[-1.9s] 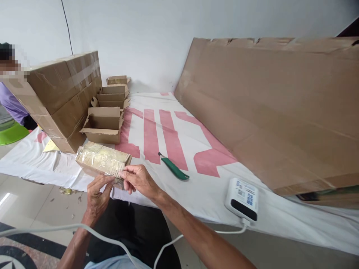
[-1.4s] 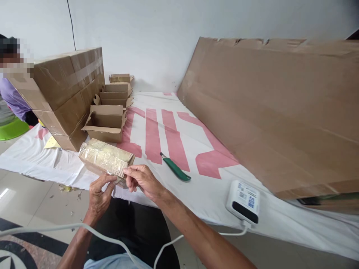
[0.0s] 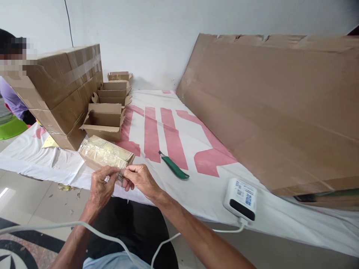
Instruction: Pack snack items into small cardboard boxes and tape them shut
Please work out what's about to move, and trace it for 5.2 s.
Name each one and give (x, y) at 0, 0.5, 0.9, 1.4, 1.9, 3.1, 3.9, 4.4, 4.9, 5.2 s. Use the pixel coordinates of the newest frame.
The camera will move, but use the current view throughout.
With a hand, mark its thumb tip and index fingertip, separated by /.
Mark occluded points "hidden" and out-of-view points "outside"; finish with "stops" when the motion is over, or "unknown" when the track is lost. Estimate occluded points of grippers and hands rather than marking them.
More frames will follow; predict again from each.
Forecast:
left hand: (117, 172)/(121, 173) (118, 171)/(117, 169) (117, 176)/(123, 171) (116, 181)/(123, 167) (120, 185)/(123, 166) (116, 185)/(120, 169) (117, 184)/(123, 172) (111, 185)/(117, 172) (113, 184)/(118, 171) (118, 184)/(124, 171)
right hand: (120, 172)/(124, 182) (118, 169)/(121, 179) (119, 168)/(123, 179) (120, 169)/(123, 179) (121, 168)/(125, 183) (119, 175)/(126, 184) (120, 173)/(128, 186) stops

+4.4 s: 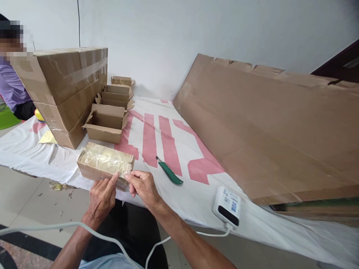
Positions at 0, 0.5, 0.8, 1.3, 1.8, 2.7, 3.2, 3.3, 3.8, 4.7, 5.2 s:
small taped cardboard box: (105, 163) (106, 162) (106, 161) (107, 165) (106, 165) (120, 169) (126, 172) (126, 173) (125, 175) (133, 177) (129, 172)
green utility knife: (169, 173) (169, 173) (169, 173) (169, 173) (169, 173) (169, 173) (169, 173) (169, 173) (169, 173) (170, 169) (144, 161)
left hand: (112, 185)/(119, 173) (114, 184)/(121, 172) (119, 184)/(126, 172) (126, 189)/(130, 171) (122, 188)/(121, 168) (99, 162)/(98, 152) (100, 165)/(100, 162) (101, 168)/(100, 164) (103, 174)/(105, 167) (109, 183)/(112, 167) (105, 171)/(109, 159)
right hand: (124, 174)/(130, 187) (125, 172)/(130, 189) (125, 173)/(130, 189) (126, 174)/(129, 190) (121, 177)/(128, 188) (144, 175)/(151, 184) (151, 179)/(160, 186) (151, 180)/(161, 187) (166, 173)/(165, 175) (169, 172)/(168, 174) (147, 162)/(145, 165)

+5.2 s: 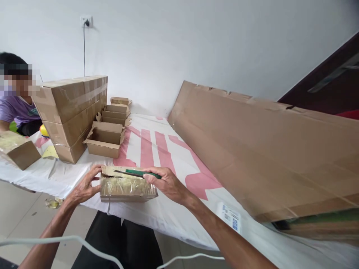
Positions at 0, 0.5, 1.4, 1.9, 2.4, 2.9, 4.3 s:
green utility knife: (139, 173) (128, 173) (149, 166) (181, 167) (170, 184) (176, 188) (176, 188)
left hand: (105, 185)/(109, 172) (106, 186)/(109, 173) (104, 182)/(109, 170) (107, 180)/(110, 168) (108, 177)/(110, 160) (110, 186)/(110, 159) (109, 177)/(115, 179)
right hand: (144, 175)/(142, 178) (133, 174)/(132, 179) (150, 168)/(156, 175) (183, 168)/(181, 173) (170, 187)/(168, 183) (143, 195)/(141, 195) (146, 174)/(140, 165)

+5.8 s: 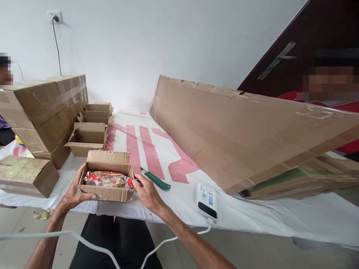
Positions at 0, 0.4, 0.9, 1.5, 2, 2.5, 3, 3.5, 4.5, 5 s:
small taped cardboard box: (108, 183) (108, 183) (108, 184) (108, 183) (106, 187) (106, 188) (107, 189) (82, 171) (79, 168) (79, 168)
red and clear rice cracker bag: (108, 180) (108, 180) (108, 180) (108, 180) (100, 187) (98, 188) (90, 184) (119, 170) (132, 206) (137, 205)
left hand: (96, 194)/(87, 162) (98, 196)/(85, 167) (97, 194)/(85, 167) (98, 199)/(84, 170) (97, 200)/(85, 170) (97, 198)/(87, 170) (97, 195)/(87, 168) (73, 180)/(59, 161) (117, 205)/(114, 197) (126, 216)/(117, 200)
right hand: (133, 179)/(129, 179) (125, 196)/(129, 174) (125, 191)/(127, 173) (127, 192)/(130, 168) (117, 184)/(118, 184) (116, 179)/(116, 181) (116, 165)/(116, 172) (149, 158)/(148, 163) (156, 208)/(143, 202) (147, 198)/(148, 189)

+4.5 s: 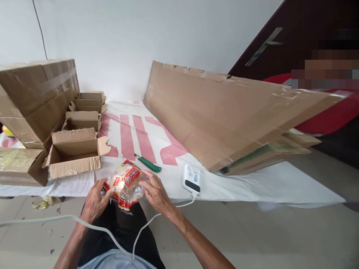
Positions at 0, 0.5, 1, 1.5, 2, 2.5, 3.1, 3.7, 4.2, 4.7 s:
red and clear rice cracker bag: (126, 185) (127, 183) (125, 181) (127, 183) (124, 177) (125, 172) (128, 159) (128, 156) (127, 154) (126, 152)
left hand: (113, 188)/(110, 182) (122, 197)/(112, 184) (121, 186)/(116, 170) (128, 194)/(127, 177) (110, 171)/(106, 163) (110, 160)/(112, 167) (114, 171)/(118, 170) (117, 171)/(116, 169) unknown
right hand: (148, 188)/(137, 184) (140, 180)/(141, 173) (133, 174)/(133, 172) (134, 174)/(134, 177) (137, 168)/(134, 168) (137, 170)/(130, 170) (140, 155)/(137, 162) (143, 151)/(139, 158) unknown

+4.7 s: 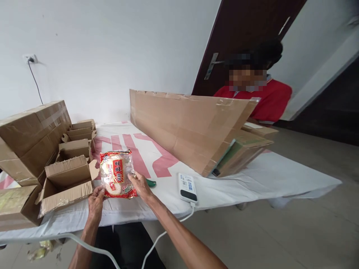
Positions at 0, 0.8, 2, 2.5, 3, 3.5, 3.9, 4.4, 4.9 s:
small taped cardboard box: (67, 186) (67, 186) (67, 186) (67, 186) (67, 186) (67, 186) (70, 187) (92, 207) (93, 206)
red and clear rice cracker bag: (118, 174) (119, 171) (121, 161) (119, 159) (119, 160) (128, 187) (128, 192) (145, 162) (131, 163)
left hand: (106, 188)/(105, 187) (110, 186)/(107, 181) (112, 175)/(109, 171) (110, 172)/(107, 169) (109, 173)/(107, 170) (107, 209)/(109, 199) (75, 204)/(84, 190) (106, 245)/(112, 208) (70, 173)/(69, 178)
right hand: (126, 173)/(127, 176) (127, 170)/(127, 172) (130, 160)/(128, 161) (128, 157)/(127, 158) (128, 158)/(127, 160) (139, 185)/(134, 187) (138, 187)/(135, 190) (151, 165)/(149, 165) (138, 165)/(136, 168)

